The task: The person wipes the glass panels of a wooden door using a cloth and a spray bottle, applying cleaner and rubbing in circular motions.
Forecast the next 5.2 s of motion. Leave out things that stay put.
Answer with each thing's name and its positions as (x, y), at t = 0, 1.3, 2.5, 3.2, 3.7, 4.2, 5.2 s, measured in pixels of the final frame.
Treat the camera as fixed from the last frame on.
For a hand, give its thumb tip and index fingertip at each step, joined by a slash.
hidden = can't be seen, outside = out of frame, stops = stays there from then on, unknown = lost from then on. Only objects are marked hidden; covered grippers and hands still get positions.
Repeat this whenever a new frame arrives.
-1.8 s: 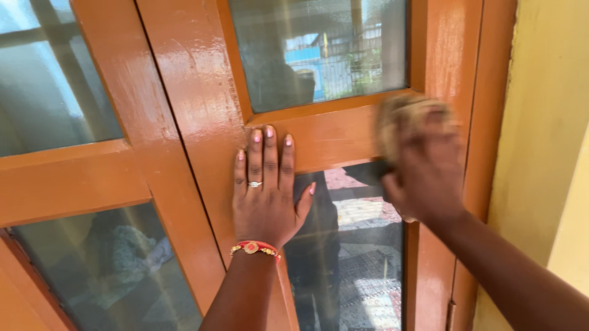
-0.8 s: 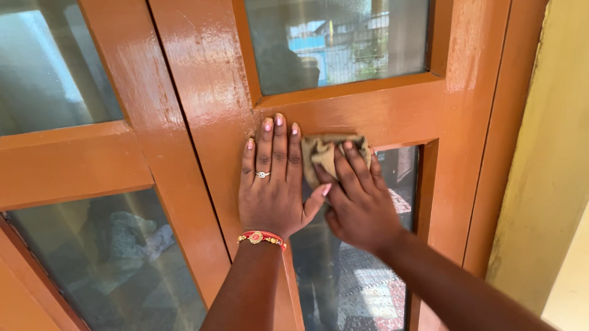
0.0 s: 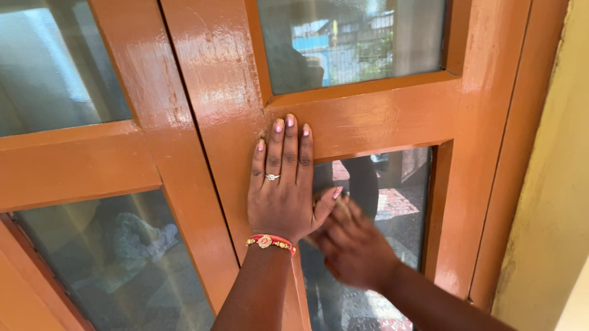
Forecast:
tan cleaning cloth: (329, 210) (396, 159) (339, 184) (341, 196) (406, 192) (386, 215) (391, 190)
left hand: (337, 182)/(301, 128) (333, 180)/(303, 130) (331, 204)/(304, 156) (333, 228)/(308, 185) (334, 238)/(318, 197) (342, 240)/(316, 200) (327, 281)/(319, 236)
right hand: (329, 256)/(312, 229) (396, 180)/(394, 150) (334, 228)/(330, 194) (339, 233)/(331, 205) (380, 221)/(395, 178) (382, 248)/(377, 212) (362, 202)/(388, 165)

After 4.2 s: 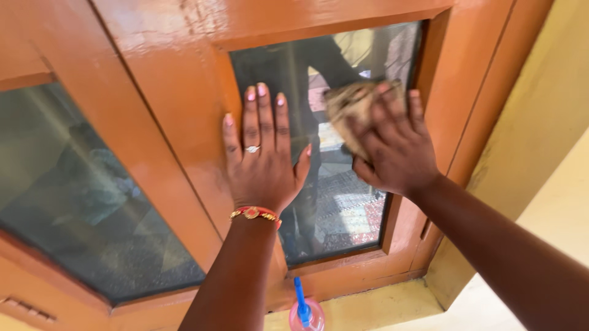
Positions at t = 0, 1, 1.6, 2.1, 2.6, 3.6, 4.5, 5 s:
tan cleaning cloth: (361, 112) (368, 80) (310, 158) (325, 183) (354, 132) (365, 132) (349, 188) (339, 166)
left hand: (308, 141)/(277, 93) (293, 186)/(283, 139) (305, 192)/(276, 152) (294, 187)/(275, 152) (304, 195)/(289, 161) (312, 196)/(289, 159) (319, 213)/(299, 178) (316, 224)/(297, 190)
right hand: (354, 150)/(350, 109) (333, 98)/(366, 44) (318, 186)/(299, 171) (331, 206)/(315, 187) (337, 168)/(345, 130) (339, 162)/(364, 126) (335, 217)/(336, 186) (328, 189)/(332, 159)

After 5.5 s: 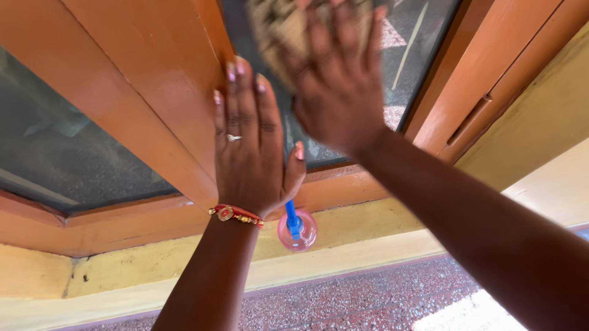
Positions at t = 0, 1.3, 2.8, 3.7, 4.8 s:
tan cleaning cloth: (299, 32) (357, 115) outside outside (372, 73)
left hand: (293, 137)/(259, 78) (322, 96)/(303, 33) (322, 102)/(302, 47) (322, 117)/(299, 93) (323, 106)/(306, 54)
right hand: (308, 81)/(285, 40) (358, 137)/(347, 116) (394, 3)/outside outside (364, 93)/(369, 46)

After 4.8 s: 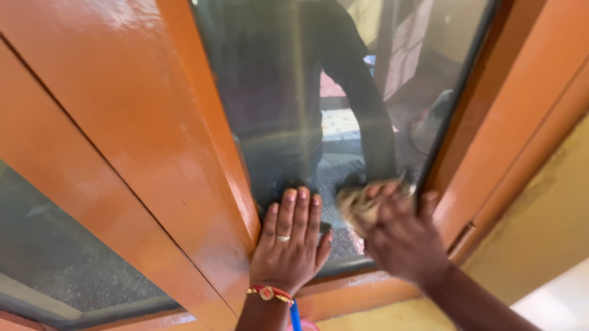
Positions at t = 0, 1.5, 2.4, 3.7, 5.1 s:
tan cleaning cloth: (370, 206) (379, 244) (273, 115) (355, 218) (441, 97)
left hand: (329, 233)/(314, 193) (324, 236)/(310, 198) (275, 278)/(236, 241) (320, 257)/(315, 220) (318, 255)/(318, 219)
right hand: (365, 221)/(366, 186) (353, 251)/(383, 223) (277, 171)/(265, 145) (371, 216)/(366, 211) (408, 134)/(434, 89)

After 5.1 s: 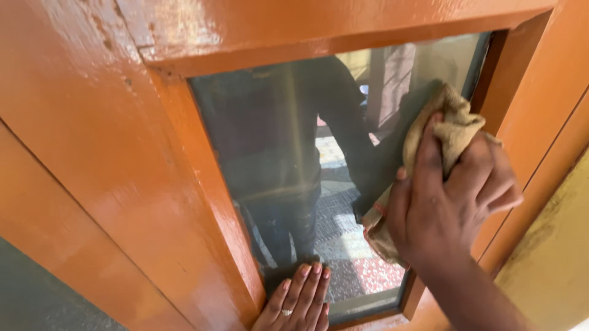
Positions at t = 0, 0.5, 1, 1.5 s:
tan cleaning cloth: (434, 152) (391, 268) (380, 302) (429, 89)
left hand: (324, 308)/(321, 270) (325, 309)/(323, 272) (324, 310)/(321, 274) (320, 282)/(324, 277)
right hand: (406, 187)/(428, 144) (360, 275)/(377, 242) (351, 280)/(370, 250) (357, 110)/(422, 77)

